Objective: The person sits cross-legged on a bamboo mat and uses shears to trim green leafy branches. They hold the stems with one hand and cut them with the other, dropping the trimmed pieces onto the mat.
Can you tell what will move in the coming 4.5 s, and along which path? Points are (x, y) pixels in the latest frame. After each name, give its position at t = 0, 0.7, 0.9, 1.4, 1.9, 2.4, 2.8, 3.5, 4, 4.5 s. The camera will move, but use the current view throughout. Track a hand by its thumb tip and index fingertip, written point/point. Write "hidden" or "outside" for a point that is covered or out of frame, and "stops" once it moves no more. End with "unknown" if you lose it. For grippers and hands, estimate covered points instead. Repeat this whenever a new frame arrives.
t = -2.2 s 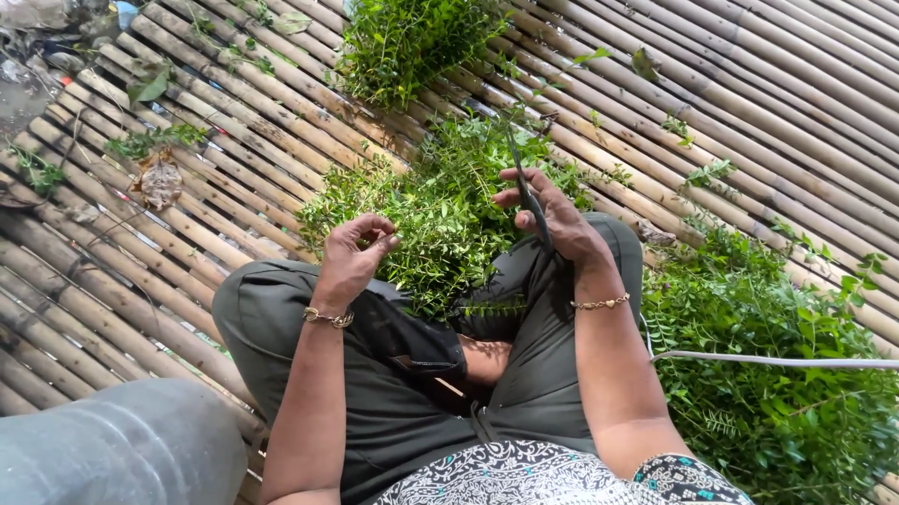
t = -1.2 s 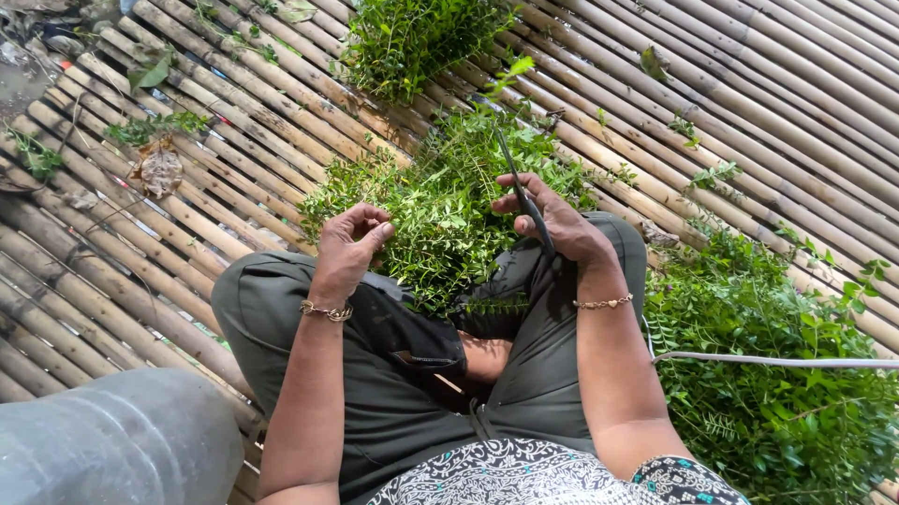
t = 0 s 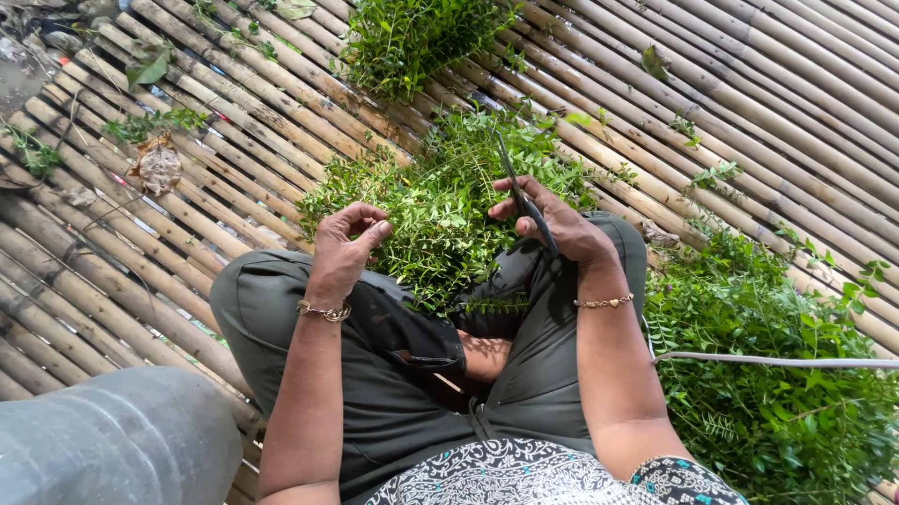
black-handled shears: (520, 195) (487, 211) (485, 229) (502, 201) (515, 192) (480, 237) (544, 166) (529, 160) (529, 161) (511, 198)
green leafy stem: (464, 166) (443, 178) (441, 199) (437, 206) (429, 210) (434, 211) hidden hidden hidden hidden
green leafy stem: hidden hidden hidden hidden hidden hidden hidden outside (414, 47) (469, 143)
left hand: (393, 223)/(388, 221) (401, 221)/(394, 219) (417, 228)/(415, 229) (410, 228)/(419, 229) (404, 220)/(409, 231) (427, 216)/(431, 231) (446, 138)/(437, 151) outside (363, 143)/(371, 138) (395, 207)/(401, 205)
right hand: (514, 229)/(497, 185) (493, 259)/(469, 208) (474, 265)/(458, 222) (491, 230)/(482, 200) (505, 222)/(496, 191) (461, 273)/(454, 235) (550, 210)/(514, 175) (523, 188)/(504, 164) (522, 186)/(510, 156) (497, 227)/(487, 181)

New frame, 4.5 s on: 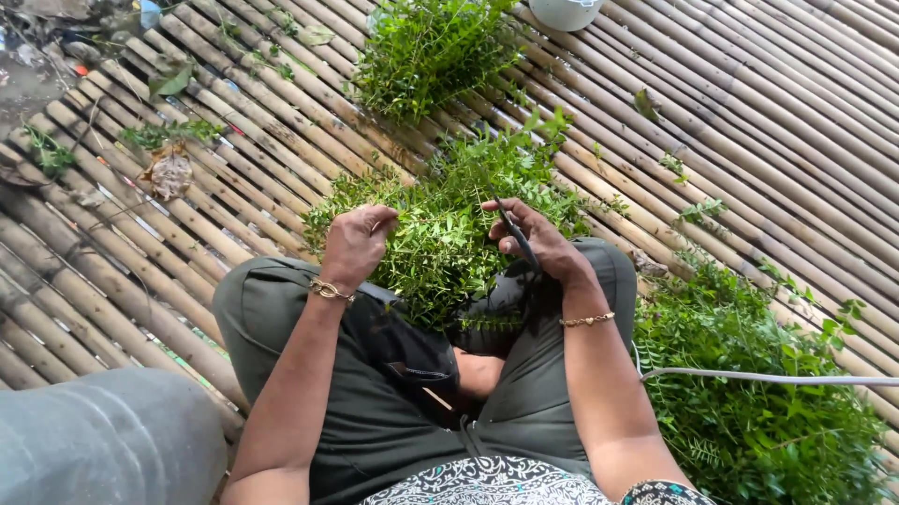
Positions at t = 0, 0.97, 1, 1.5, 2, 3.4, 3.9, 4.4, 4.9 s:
black-handled shears: (508, 222) (484, 252) (485, 252) (523, 209) (542, 188) (541, 188) (545, 194) (498, 238) (499, 232)
green leafy stem: (471, 168) (438, 231) (439, 231) hidden hidden hidden hidden hidden hidden
green leafy stem: hidden hidden hidden hidden hidden (429, 59) (418, 150) (473, 191) (487, 185)
left hand: (397, 224)/(403, 223) (432, 240)/(436, 244) (433, 240)/(437, 245) (411, 118)/(397, 114) (362, 66)/(358, 70) (354, 72)/(356, 70) (354, 212)/(362, 205) (393, 231)/(401, 223) (394, 239)/(403, 234)
right hand: (494, 248)/(486, 205) (469, 280)/(461, 249) (470, 280)/(462, 250) (541, 242)/(501, 215) (560, 218)/(511, 201) (545, 208)/(516, 187) (551, 214)/(521, 190) (481, 268)/(472, 226) (491, 262)/(482, 234)

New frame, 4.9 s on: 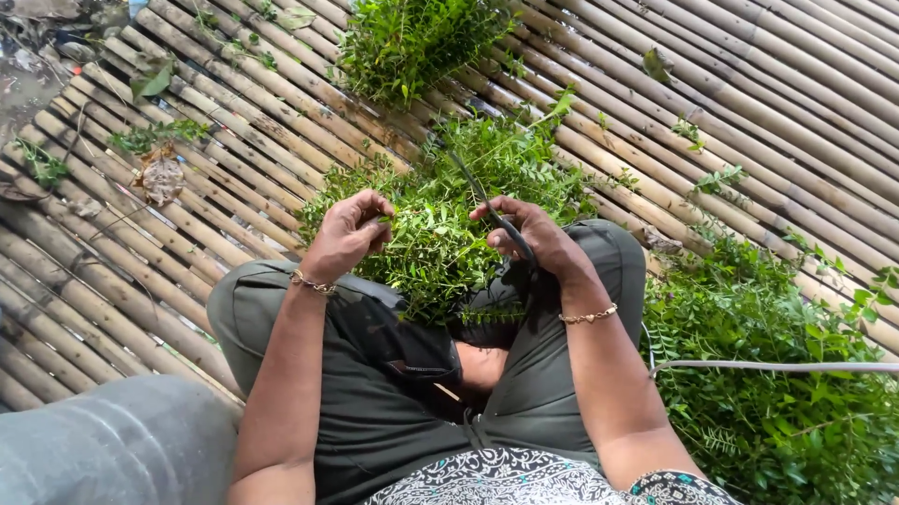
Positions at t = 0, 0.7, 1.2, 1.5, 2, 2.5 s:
black-handled shears: (492, 210) (554, 172) (549, 159) (525, 170) (500, 199) (503, 195)
green leafy stem: hidden hidden outside (372, 39) (445, 143) (451, 170)
left hand: (384, 224)/(393, 219) (411, 42)/(393, 36) (351, 13)/outside (349, 128)/(355, 116) (382, 217)/(389, 207) (375, 222)/(384, 214)
right hand: (484, 243)/(475, 214) (584, 209)/(518, 177) (569, 188)/(513, 166) (529, 201)/(499, 166) (489, 223)/(480, 185) (493, 218)/(484, 195)

